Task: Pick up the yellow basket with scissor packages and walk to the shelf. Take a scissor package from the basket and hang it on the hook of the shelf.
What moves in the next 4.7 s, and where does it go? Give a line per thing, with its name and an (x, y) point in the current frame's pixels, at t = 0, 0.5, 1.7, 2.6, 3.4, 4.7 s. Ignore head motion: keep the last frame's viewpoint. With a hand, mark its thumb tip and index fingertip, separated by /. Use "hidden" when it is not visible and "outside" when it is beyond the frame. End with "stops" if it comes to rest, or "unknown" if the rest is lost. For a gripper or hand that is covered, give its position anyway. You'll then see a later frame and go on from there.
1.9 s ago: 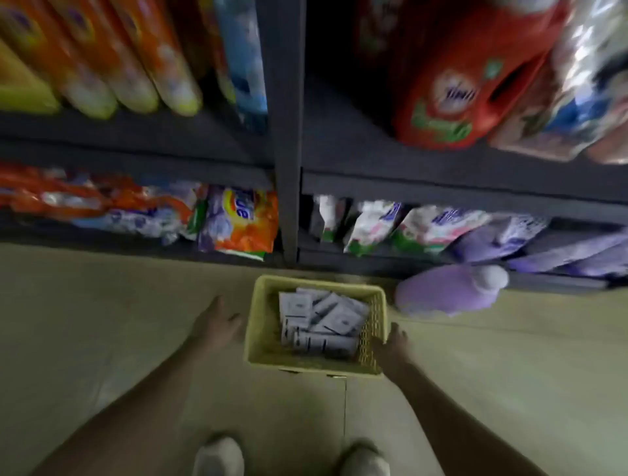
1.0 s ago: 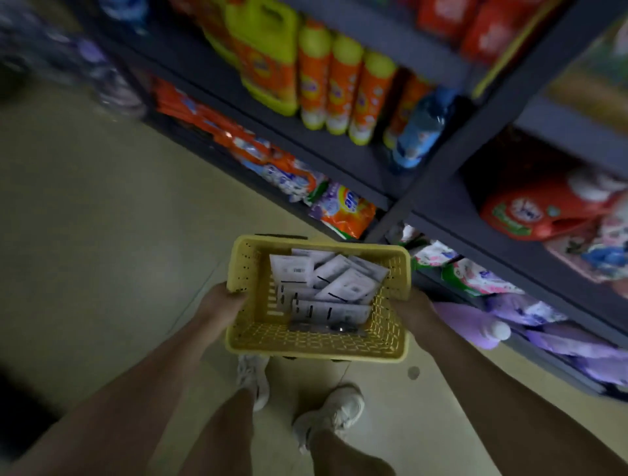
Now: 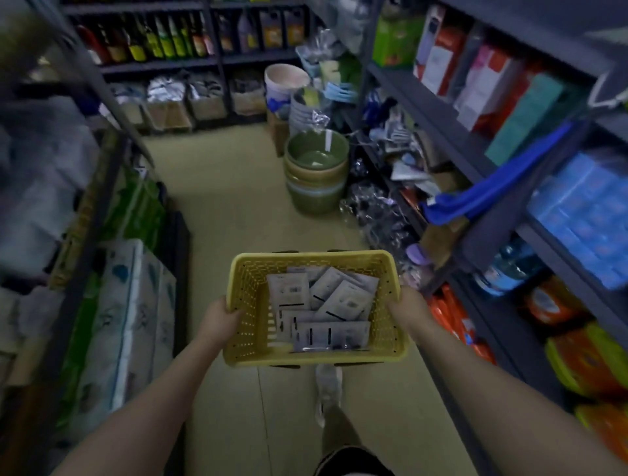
yellow plastic basket: (315, 308) (262, 154) (240, 22) (288, 35) stops
stack of scissor packages: (329, 329) (278, 175) (246, 45) (285, 61) (284, 69) (284, 69)
left hand: (245, 309)/(244, 305) (215, 168)/(210, 166) (219, 27)/(221, 31) (285, 40)/(284, 42) (288, 42)/(296, 38) (286, 28)/(290, 29)
right hand: (384, 299)/(384, 305) (309, 151)/(311, 153) (272, 41)/(269, 36) (295, 52)/(301, 54) (293, 55)/(296, 58) (286, 77)/(287, 82)

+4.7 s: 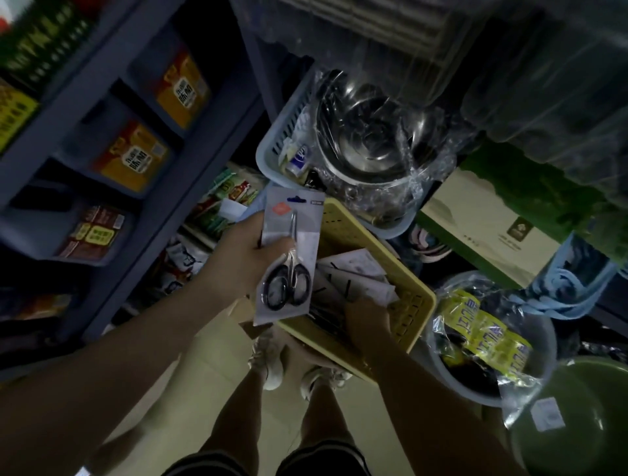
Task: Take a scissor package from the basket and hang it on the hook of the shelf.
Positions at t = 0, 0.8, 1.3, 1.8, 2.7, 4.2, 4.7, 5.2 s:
right hand: (347, 308)/(348, 306) (228, 244)/outside unknown

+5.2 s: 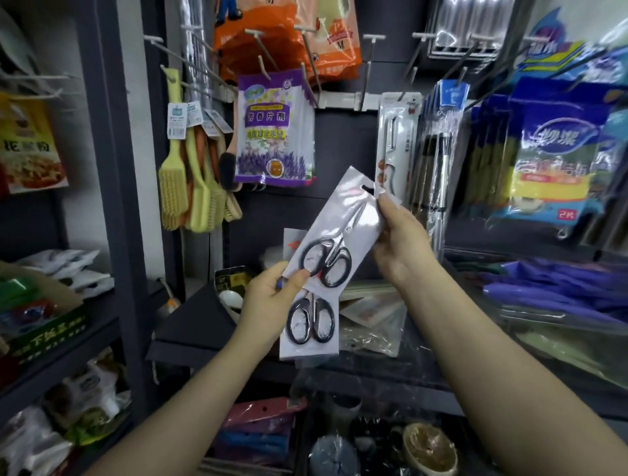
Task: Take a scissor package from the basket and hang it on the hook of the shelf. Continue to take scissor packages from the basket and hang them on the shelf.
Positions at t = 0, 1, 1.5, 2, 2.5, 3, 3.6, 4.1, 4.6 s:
scissor package: (339, 234) (354, 129) (363, 115) hidden hidden hidden hidden hidden hidden
scissor package: (309, 302) (296, 180) (322, 158) (357, 126) (357, 128) (347, 131) hidden hidden hidden
left hand: (308, 267)/(316, 269) (287, 156)/(305, 153) (314, 133)/(316, 108) (299, 153)/(302, 157) (306, 156)/(307, 163) (313, 206)/(317, 204) outside outside outside
right hand: (374, 198)/(367, 194) (362, 76)/(370, 76) (351, 95)/(349, 96) (372, 63)/(373, 67) (376, 72)/(372, 69) (365, 143)/(393, 99) outside outside outside

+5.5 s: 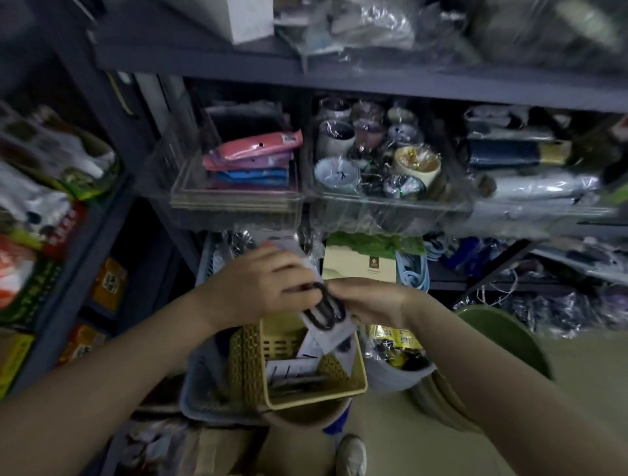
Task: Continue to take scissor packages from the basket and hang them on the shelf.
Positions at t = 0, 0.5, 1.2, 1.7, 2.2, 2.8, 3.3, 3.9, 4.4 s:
scissor package: (319, 302) (307, 209) outside outside outside outside hidden hidden hidden
scissor package: hidden (260, 239) outside outside outside outside outside outside outside
left hand: (307, 284)/(319, 287) (268, 220)/(289, 215) outside outside unknown
right hand: (319, 282)/(301, 293) (307, 220)/(311, 194) outside unknown

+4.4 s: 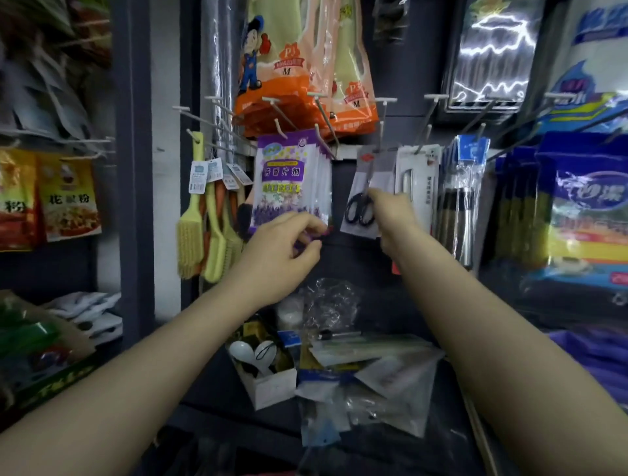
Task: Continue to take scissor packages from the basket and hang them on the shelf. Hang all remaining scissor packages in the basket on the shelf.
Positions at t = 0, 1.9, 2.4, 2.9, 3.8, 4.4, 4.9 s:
scissor package: (368, 192) hidden hidden hidden hidden (362, 210) (362, 210)
scissor package: hidden hidden hidden hidden hidden outside (302, 388)
stack of scissor packages: hidden outside outside outside outside outside (189, 441)
right hand: (363, 186)/(374, 194) outside outside outside outside outside (289, 374)/(286, 391)

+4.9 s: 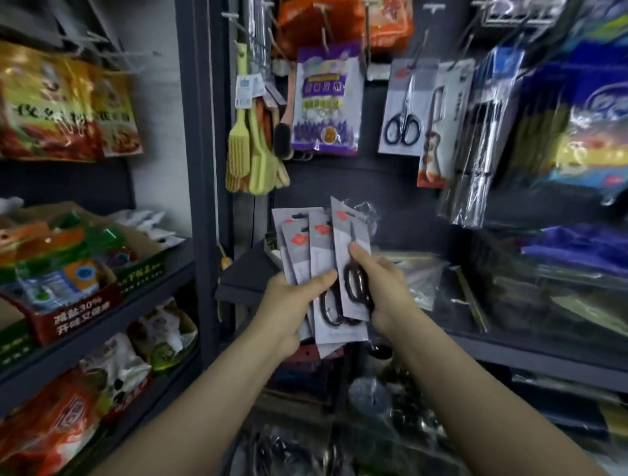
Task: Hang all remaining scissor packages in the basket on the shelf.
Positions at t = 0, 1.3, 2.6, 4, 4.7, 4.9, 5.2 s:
scissor package: (353, 257) (411, 106) hidden hidden hidden hidden hidden
scissor package: (328, 278) (368, 134) (431, 90) (414, 125) hidden hidden hidden
scissor package: hidden hidden (360, 149) (419, 79) (408, 105) (419, 92) (419, 92)
scissor package: hidden hidden hidden (354, 156) (347, 164) (354, 165) (373, 169)
stack of scissor packages: (296, 265) (329, 112) (355, 89) (362, 86) (353, 95) (357, 92) (345, 122)
left hand: (336, 273)/(335, 258) (354, 125)/(350, 99) (358, 117)/(355, 99) (357, 122)/(363, 106) (349, 132)/(356, 119) (355, 130)/(358, 118) (354, 126)/(363, 122)
right hand: (344, 247)/(340, 260) (421, 83)/(424, 84) (434, 81)/(435, 73) (427, 47)/(430, 49) (416, 75)/(424, 82) (401, 95)/(410, 88) (377, 132)/(388, 137)

